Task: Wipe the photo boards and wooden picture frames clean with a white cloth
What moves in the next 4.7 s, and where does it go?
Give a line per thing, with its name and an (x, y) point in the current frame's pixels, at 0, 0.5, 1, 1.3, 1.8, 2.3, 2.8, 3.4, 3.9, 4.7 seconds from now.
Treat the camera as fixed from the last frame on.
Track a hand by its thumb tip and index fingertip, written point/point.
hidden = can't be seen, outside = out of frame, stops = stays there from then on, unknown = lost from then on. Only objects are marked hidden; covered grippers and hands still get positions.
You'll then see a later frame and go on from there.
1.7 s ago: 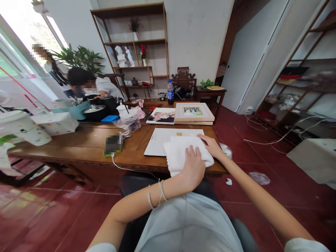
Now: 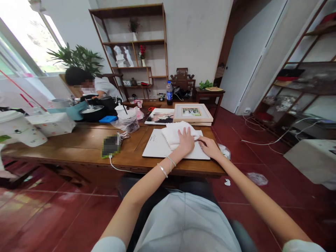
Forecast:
folded white cloth: (181, 135) (188, 156) (181, 135) (182, 140) (178, 146) (173, 133) (179, 153) (172, 131) (173, 151) (166, 135)
left hand: (192, 139)/(192, 138) (205, 172)/(204, 164) (196, 141)/(192, 138) (194, 150)/(194, 147) (190, 155)/(191, 153) (185, 140)/(185, 139) (191, 168)/(192, 165) (183, 138)/(183, 135) (182, 166)/(184, 165) (177, 142)/(177, 141)

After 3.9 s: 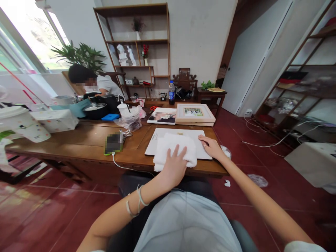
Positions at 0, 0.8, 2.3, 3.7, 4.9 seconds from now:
folded white cloth: (175, 150) (168, 134) (156, 151) (183, 146) (189, 150)
left hand: (185, 165)/(186, 164) (179, 142)/(179, 141) (166, 165)/(168, 165) (196, 158)/(196, 155) (202, 165)/(201, 159)

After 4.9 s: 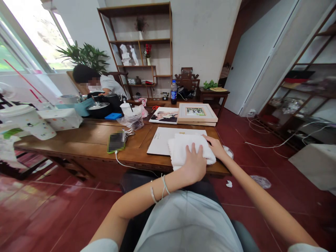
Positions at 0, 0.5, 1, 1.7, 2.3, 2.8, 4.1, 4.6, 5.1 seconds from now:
folded white cloth: (191, 150) (184, 128) (187, 153) (181, 131) (180, 144) (175, 129) (163, 131) (156, 147) (158, 129)
left hand: (204, 165)/(203, 159) (197, 135)/(197, 132) (198, 169)/(198, 165) (192, 139)/(193, 137) (189, 155)/(192, 154) (184, 136)/(185, 134) (172, 139)/(173, 139) (163, 160)/(164, 164) (169, 131)/(166, 132)

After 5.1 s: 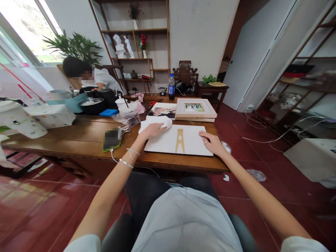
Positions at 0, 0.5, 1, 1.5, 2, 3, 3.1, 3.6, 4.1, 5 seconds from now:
folded white cloth: (155, 125) (181, 126) (164, 125) (189, 127) (185, 128) (188, 145) (186, 138) (185, 137) (181, 142) (171, 148)
left hand: (167, 127)/(164, 129) (195, 130)/(190, 130) (177, 127)/(174, 127) (204, 130)/(198, 130) (198, 131)/(193, 131) (200, 156)/(200, 154) (197, 148)/(198, 146) (195, 149)/(196, 146) (191, 152)/(192, 150) (179, 164)/(181, 165)

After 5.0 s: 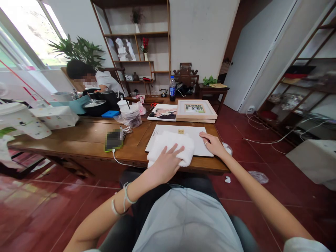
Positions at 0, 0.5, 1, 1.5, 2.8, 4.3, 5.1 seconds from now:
folded white cloth: (171, 148) (164, 130) (162, 139) (160, 130) (158, 131) (159, 126) (173, 127)
left hand: (179, 164)/(181, 165) (175, 138)/(174, 138) (172, 150)/(172, 152) (171, 141)/(169, 141) (169, 140)/(168, 139) (172, 129)/(168, 129) (184, 130)/(182, 131)

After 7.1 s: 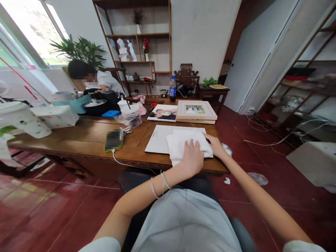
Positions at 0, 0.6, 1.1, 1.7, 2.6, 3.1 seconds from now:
folded white cloth: (188, 146) (185, 139) (181, 140) (175, 136) (171, 130) (166, 146)
left hand: (202, 156)/(200, 153) (194, 151)/(194, 149) (182, 150)/(192, 150) (183, 147)/(187, 144) (182, 136)/(181, 133) (177, 158)/(179, 157)

